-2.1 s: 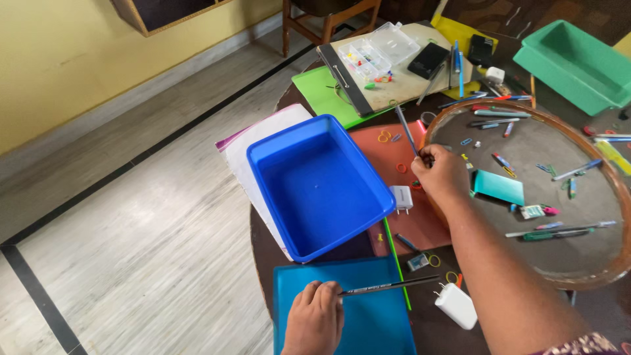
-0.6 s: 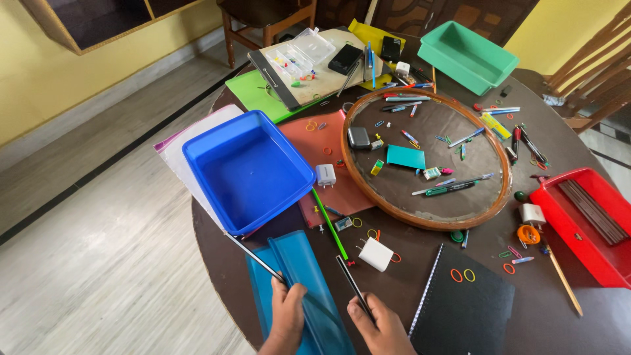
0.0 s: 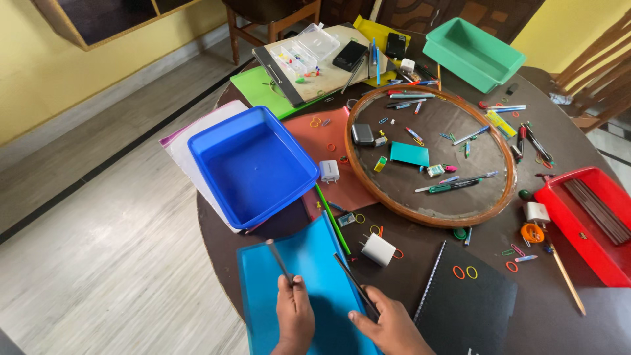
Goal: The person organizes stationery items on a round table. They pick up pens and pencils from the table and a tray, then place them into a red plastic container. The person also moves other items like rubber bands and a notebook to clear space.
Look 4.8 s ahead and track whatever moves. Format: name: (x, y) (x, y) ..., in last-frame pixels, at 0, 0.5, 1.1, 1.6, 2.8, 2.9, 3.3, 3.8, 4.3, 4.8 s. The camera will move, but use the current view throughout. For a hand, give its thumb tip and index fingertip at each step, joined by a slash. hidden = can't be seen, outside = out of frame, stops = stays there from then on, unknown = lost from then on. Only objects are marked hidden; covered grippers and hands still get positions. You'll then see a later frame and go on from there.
black and silver striped pencil: (282, 267) (342, 325) (349, 305) (352, 290) (548, 287) (575, 283) (616, 271) (622, 230) (602, 200) (626, 204)
black and silver striped pencil: (356, 284) (400, 269) (430, 319) (429, 327) outside outside outside outside outside outside
blue plastic folder: (306, 294) (300, 308) (310, 297) (310, 297) (310, 297) (310, 297) (310, 297) (310, 297) hidden hidden
black spiral notebook: (465, 304) (465, 304) (464, 306) (469, 305) (439, 282) stops
left hand: (298, 277)/(302, 285) (320, 331)/(323, 299) (323, 317)/(327, 284) (326, 302)/(326, 273) (548, 313)/(547, 306) (579, 313)/(575, 306) (623, 287)/(614, 283) (629, 244)/(621, 241) (613, 209)/(593, 204) (622, 196)/(619, 190)
right hand: (351, 317)/(356, 295) (397, 285)/(399, 280) (426, 348)/(444, 311) (446, 346)/(449, 318) outside outside outside outside outside outside

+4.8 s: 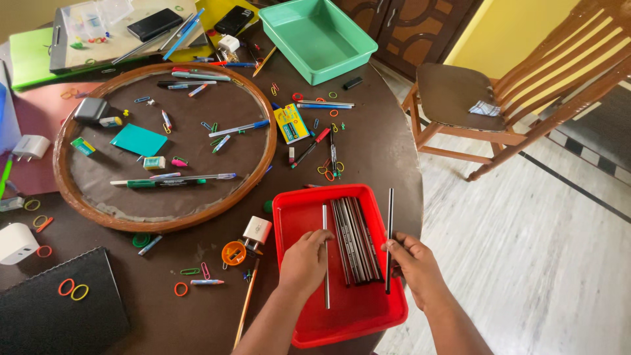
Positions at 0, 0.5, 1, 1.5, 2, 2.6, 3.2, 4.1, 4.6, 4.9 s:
black and silver striped pencil: (326, 256) (328, 247) (328, 241) (333, 240) (337, 239) (342, 238) hidden hidden hidden hidden
black and silver striped pencil: (388, 241) (389, 238) (385, 238) (385, 239) (387, 238) (389, 237) (353, 253) (338, 248) (334, 237) (336, 233)
left hand: (322, 245)/(330, 236) (328, 245)/(316, 230) (325, 255)/(331, 237) (344, 264)/(341, 248) (339, 275)/(335, 250) (354, 286)/(338, 230) (350, 234)/(354, 235) (330, 238)/(327, 225) (328, 239)/(329, 227) (335, 248)/(335, 233)
right hand: (392, 243)/(385, 239) (390, 240)/(384, 237) (388, 239)/(382, 236) (388, 241)/(382, 237) (390, 240)/(384, 236) (390, 239)/(385, 235) (355, 250)/(349, 246) (368, 252)/(365, 242) (352, 287)/(342, 281) (346, 279)/(340, 266)

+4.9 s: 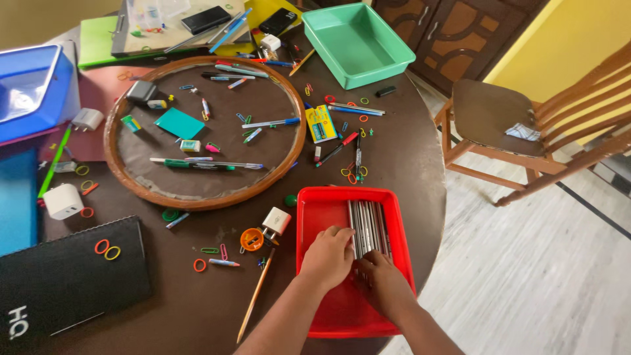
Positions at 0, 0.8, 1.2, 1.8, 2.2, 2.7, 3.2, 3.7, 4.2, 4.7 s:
left hand: (350, 247)/(352, 232) (308, 275)/(302, 234) (383, 241)/(367, 203) (414, 188)/(395, 162) (379, 161)/(356, 136) (353, 151)/(324, 140) (347, 134)/(319, 125) (311, 170)/(280, 168) (300, 184)/(277, 182) (308, 173)/(275, 170)
right hand: (357, 280)/(353, 266) (344, 276)/(344, 241) (401, 239)/(394, 207) (423, 186)/(411, 166) (396, 155)/(384, 139) (361, 133)/(345, 122) (341, 113)/(323, 108) (313, 123)/(297, 120) (285, 144)/(273, 146) (310, 132)/(286, 116)

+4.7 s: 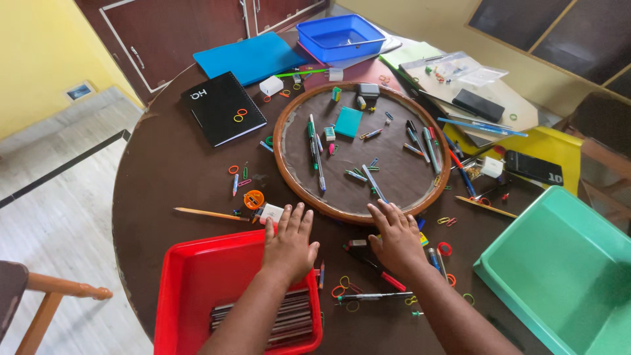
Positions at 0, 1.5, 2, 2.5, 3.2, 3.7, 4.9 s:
left hand: (317, 245)/(308, 209) (287, 285)/(286, 235) (306, 299)/(316, 246) (378, 321)/(384, 265) outside/(459, 294) (441, 319)/(435, 262) (449, 235)/(436, 203)
right hand: (371, 237)/(373, 204) (355, 344)/(370, 279) outside/(407, 313) outside/(451, 341) outside/(539, 327) (521, 316)/(516, 306) (478, 167)/(470, 158)

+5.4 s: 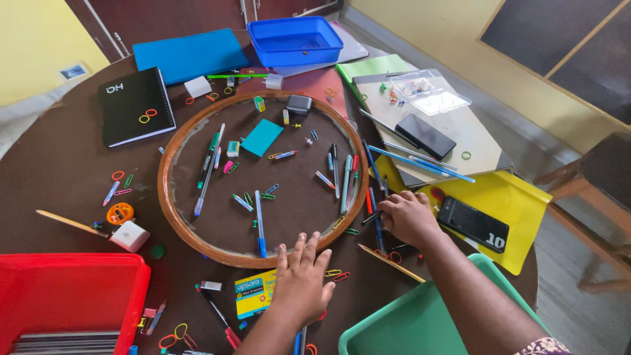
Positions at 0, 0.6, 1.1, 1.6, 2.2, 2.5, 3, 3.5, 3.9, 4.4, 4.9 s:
black and silver striped pencil: (375, 216) (369, 227) (310, 270) (150, 319) (83, 315) (81, 314) (79, 325) (81, 324) (82, 323) (75, 332) hidden
left hand: (332, 287)/(327, 249) (333, 295)/(327, 257) (289, 306)/(281, 262) (103, 327)/(111, 317) (20, 313)/(42, 295) (27, 317)/(48, 305) (14, 328)/(45, 316) (21, 322)/(47, 308) (16, 323)/(34, 310) (25, 333)/(38, 311) (64, 330)/(59, 272)
right hand: (386, 220)/(380, 209) (378, 228)/(373, 220) (327, 281)/(316, 264) (173, 331)/(172, 316) (96, 328)/(103, 324) (105, 320)/(107, 318) (123, 319)/(119, 322) (113, 323)/(113, 326) (126, 319)/(122, 318) (119, 331)/(112, 315) (141, 330)/(143, 280)

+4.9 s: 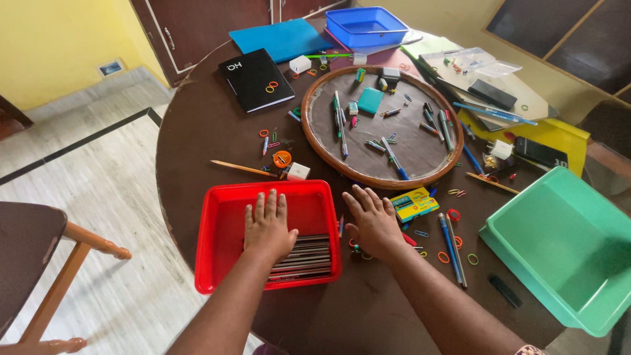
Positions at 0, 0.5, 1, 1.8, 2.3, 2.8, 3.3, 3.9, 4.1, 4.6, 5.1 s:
black spiral notebook: (256, 80) (256, 80) (256, 80) (256, 80) (256, 80) (256, 80) (256, 80) (256, 80) (256, 80) (240, 89) (230, 101)
left hand: (295, 231)/(280, 193) (312, 225)/(294, 186) (291, 207)/(283, 167) (231, 205)/(232, 161) (193, 199)/(198, 155) (172, 136)/(184, 100) (184, 127)/(198, 96) (216, 127)/(233, 100) (225, 118)/(242, 96) (237, 98)/(255, 81) (225, 108)/(246, 94)
right hand: (349, 228)/(347, 193) (370, 224)/(370, 184) (344, 210)/(353, 175) unknown

